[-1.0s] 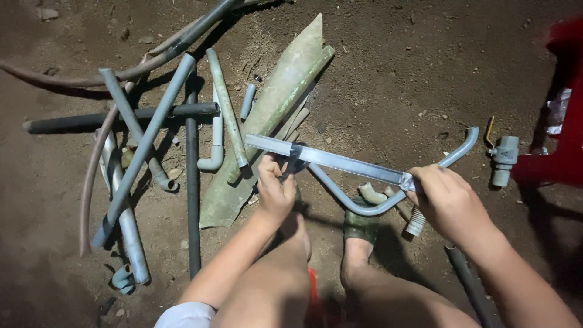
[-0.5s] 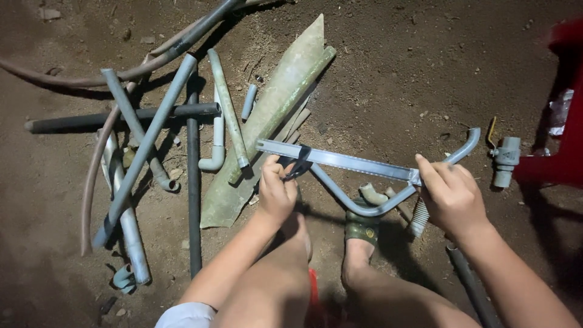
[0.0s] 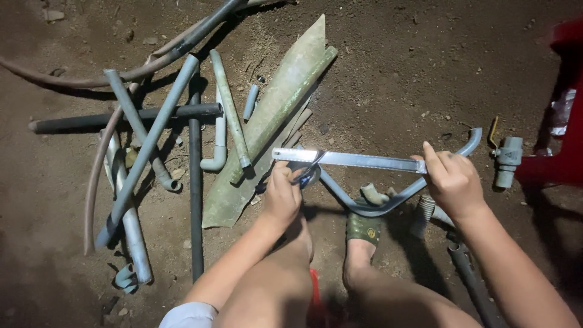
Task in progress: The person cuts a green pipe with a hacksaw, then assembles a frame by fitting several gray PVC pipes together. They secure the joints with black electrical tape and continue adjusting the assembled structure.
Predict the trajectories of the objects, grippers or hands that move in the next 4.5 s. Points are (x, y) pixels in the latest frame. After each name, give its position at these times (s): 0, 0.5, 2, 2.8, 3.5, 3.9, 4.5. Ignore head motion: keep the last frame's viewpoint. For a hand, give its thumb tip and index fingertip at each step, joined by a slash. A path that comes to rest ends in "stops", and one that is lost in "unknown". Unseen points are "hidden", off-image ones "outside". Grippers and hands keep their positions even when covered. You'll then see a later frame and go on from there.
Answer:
hacksaw blade with wrapped handle: (355, 160) (356, 164) (374, 89) (407, 104) (392, 102) (405, 102) (430, 102)
black electrical tape roll: (306, 176) (304, 178) (322, 169) (350, 172) (347, 185) (353, 179) (368, 149)
small black tape scrap: hidden hidden (310, 142) (321, 151) (317, 134) stops
left hand: (297, 173)/(291, 178) (295, 174)/(289, 178) (307, 163)/(299, 165) (309, 161)/(293, 152) (340, 196)/(347, 168) (345, 191)/(347, 164) (327, 182)/(330, 174)
right hand: (419, 160)/(427, 145) (419, 159)/(428, 146) (337, 175)/(336, 159) (365, 172)/(363, 165) (357, 183)/(356, 172) (366, 174)/(363, 167) (385, 151)/(381, 149)

